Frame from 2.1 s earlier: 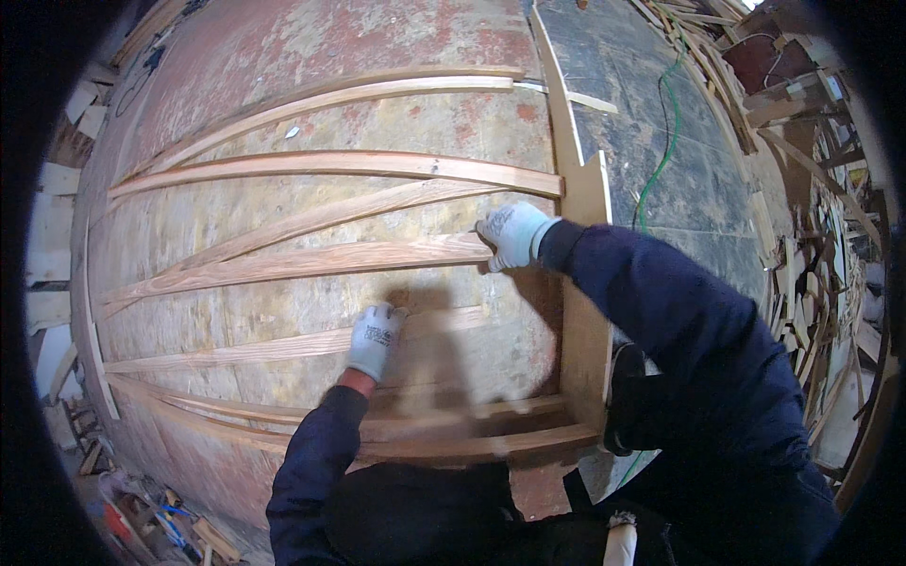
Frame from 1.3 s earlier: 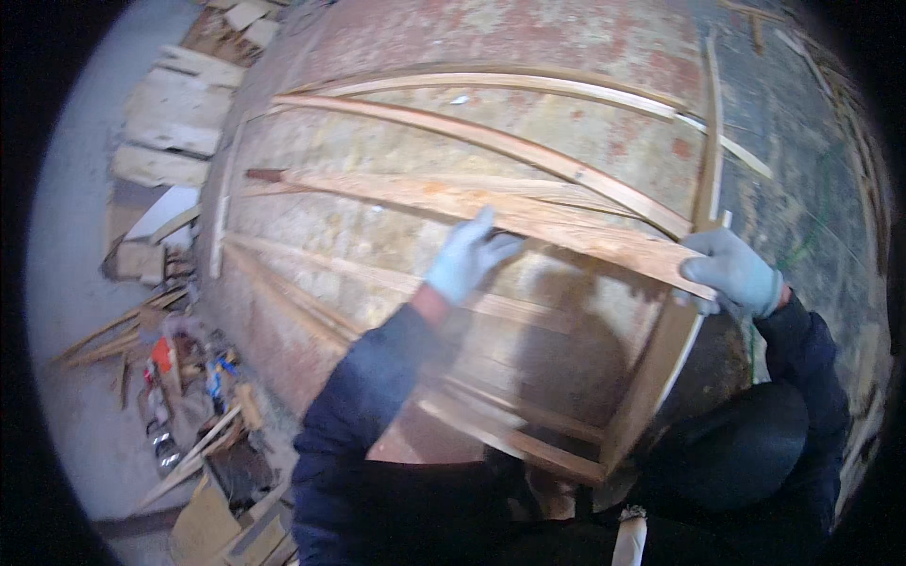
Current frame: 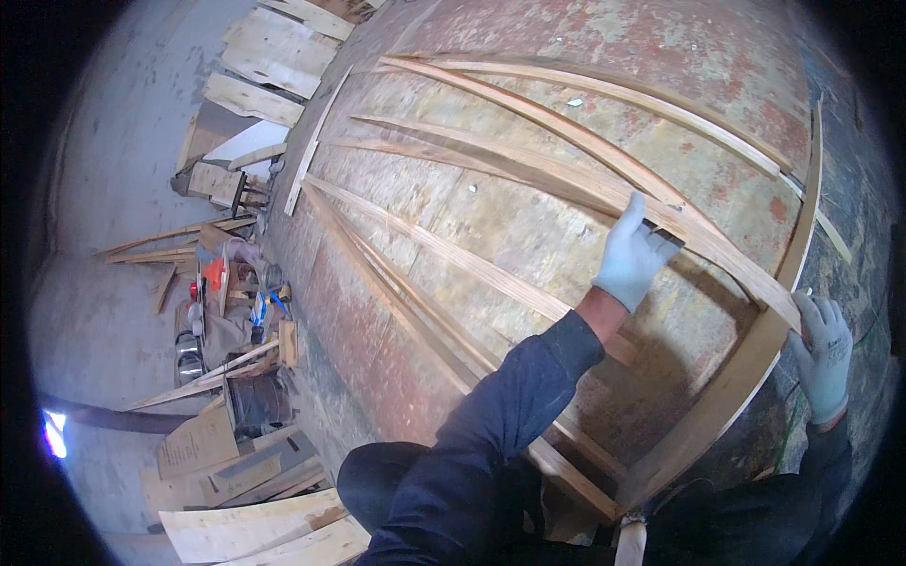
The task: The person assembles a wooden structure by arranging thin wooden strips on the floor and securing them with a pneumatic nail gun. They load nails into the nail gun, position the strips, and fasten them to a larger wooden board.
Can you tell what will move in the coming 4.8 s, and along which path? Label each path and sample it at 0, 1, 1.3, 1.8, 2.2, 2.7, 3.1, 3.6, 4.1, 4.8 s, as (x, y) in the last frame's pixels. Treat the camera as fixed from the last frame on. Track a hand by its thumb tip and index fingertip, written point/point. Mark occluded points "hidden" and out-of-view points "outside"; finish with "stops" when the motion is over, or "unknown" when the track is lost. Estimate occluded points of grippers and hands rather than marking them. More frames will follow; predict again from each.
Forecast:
long thin wooden strip: (566, 171) (549, 107) (558, 91) stops
long thin wooden strip: (481, 166) (481, 166) (481, 166) (481, 166) (492, 178) (474, 190) (492, 183) (534, 160) (558, 156) (609, 192)
long thin wooden strip: (573, 133) (573, 133) (600, 157) (590, 132) (619, 118) stops
left hand: (637, 198)/(659, 198) (595, 200)/(605, 201) (623, 241)/(629, 244) (638, 258)/(644, 257) (640, 262)/(646, 259) (637, 252)/(645, 253) (594, 181)/(617, 186) (658, 185)/(664, 192) (671, 189)/(681, 196) (668, 200)/(669, 203)
right hand: (798, 336)/(804, 296) (734, 171)/(737, 141) (724, 273)/(734, 259) (745, 242)/(752, 233) (716, 253)/(720, 234) (711, 276)/(717, 260) (701, 255)/(703, 257) (767, 235)/(747, 261) (766, 255)/(757, 264) (852, 369)/(839, 360)

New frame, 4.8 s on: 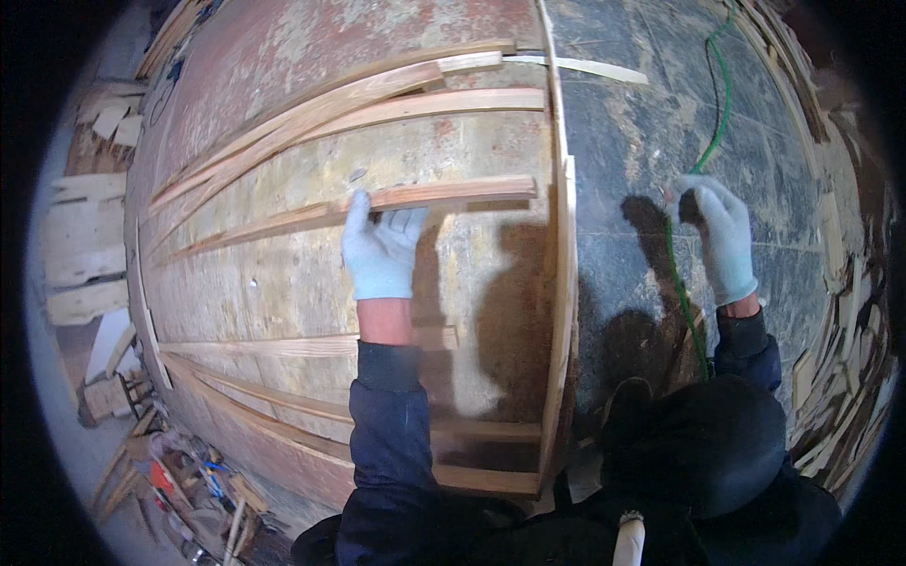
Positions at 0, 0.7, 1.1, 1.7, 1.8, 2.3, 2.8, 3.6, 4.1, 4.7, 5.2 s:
long thin wooden strip: (340, 209) (320, 194) (326, 195) (344, 191) (350, 195) (363, 188) (357, 187) (369, 189) (290, 205) (278, 177) (360, 175)
left hand: (358, 192)/(376, 187) (358, 165)/(383, 160) (377, 162)/(395, 162) (400, 157)/(411, 157) (407, 160)/(418, 158) (498, 158)/(521, 162) (509, 153)/(520, 155) (509, 169)/(518, 169) (392, 170)/(401, 157) (360, 131)/(373, 132) (487, 149)/(502, 150)
right hand: (702, 185)/(678, 187) (656, 213)/(635, 220) (660, 214)/(640, 220) (605, 157)/(583, 159) (611, 174)/(594, 178) (592, 198)/(571, 191) (607, 195)/(586, 188) (636, 225)/(620, 231) (653, 226)/(637, 230) (627, 232)/(618, 240) (626, 239)/(617, 248)

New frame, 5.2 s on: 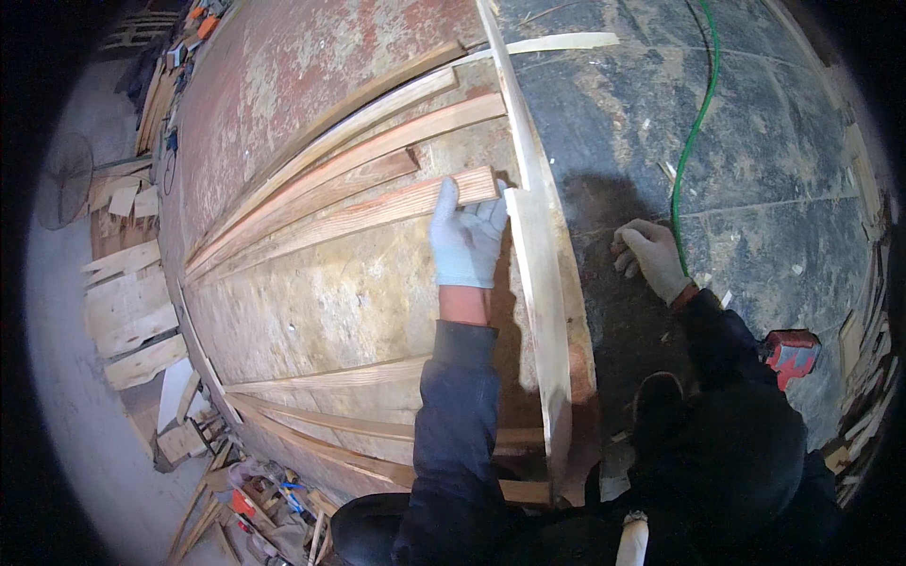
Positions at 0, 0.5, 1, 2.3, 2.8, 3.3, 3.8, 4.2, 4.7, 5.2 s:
red pneumatic nail gun: (788, 355) (788, 355) (789, 358) (773, 368) (771, 370) (761, 324) (674, 217) (642, 213) (638, 209) (637, 205)
green air hose: (697, 127) (697, 127) (697, 127) (769, 224) (844, 260) (869, 240) (822, 218) stops
left hand: (445, 181)/(466, 173) (464, 178)/(515, 186) (472, 185)/(519, 189) (475, 178)/(518, 187) (476, 189)/(523, 198) (476, 177)/(523, 192) (472, 176)/(521, 190) (474, 182)/(517, 185) stops
right hand: (627, 231)/(619, 242) (634, 236)/(624, 244) (787, 350)/(790, 335) (747, 406)/(767, 393) (754, 405)/(775, 392) (756, 355)/(755, 349) (691, 246)/(693, 261) (667, 215)/(666, 239) (662, 215)/(666, 240) (660, 207)/(656, 221)

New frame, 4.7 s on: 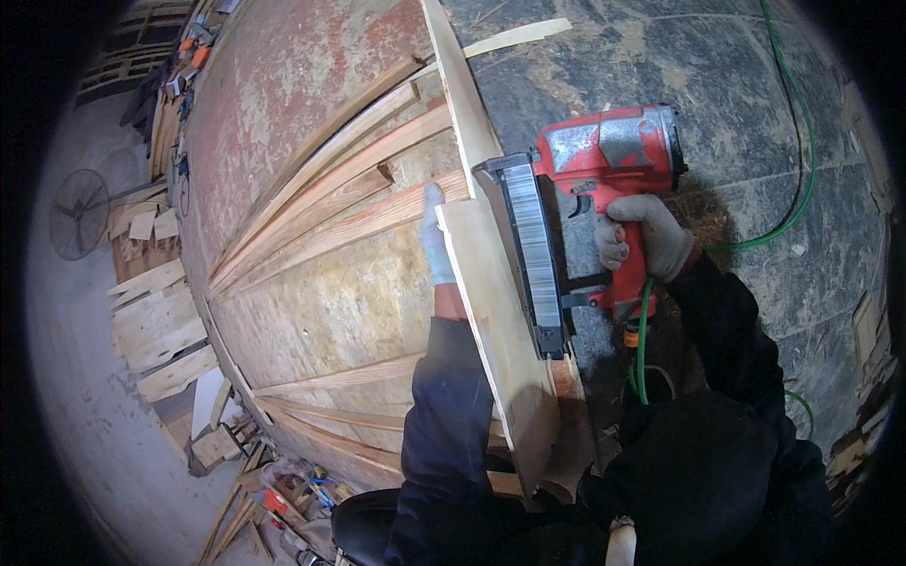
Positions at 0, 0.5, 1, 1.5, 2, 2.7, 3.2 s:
red pneumatic nail gun: (595, 202) (596, 197) (594, 206) (595, 209) (598, 214) (626, 208) (655, 184)
green air hose: (808, 191) (814, 192) (813, 195) (812, 195) (813, 187) (778, 242) (710, 284)
left hand: (432, 193)/(476, 190) (430, 195)/(473, 190) (371, 213)/(396, 199) (374, 209)/(399, 200) (376, 209)/(400, 198) (410, 278)/(410, 273) (411, 372)/(398, 351)
right hand: (615, 206)/(623, 233) (614, 198)/(612, 213) (614, 214)/(628, 238) (615, 219)/(628, 241) (615, 220)/(627, 242) (635, 198)/(630, 204) (655, 180)/(646, 197)

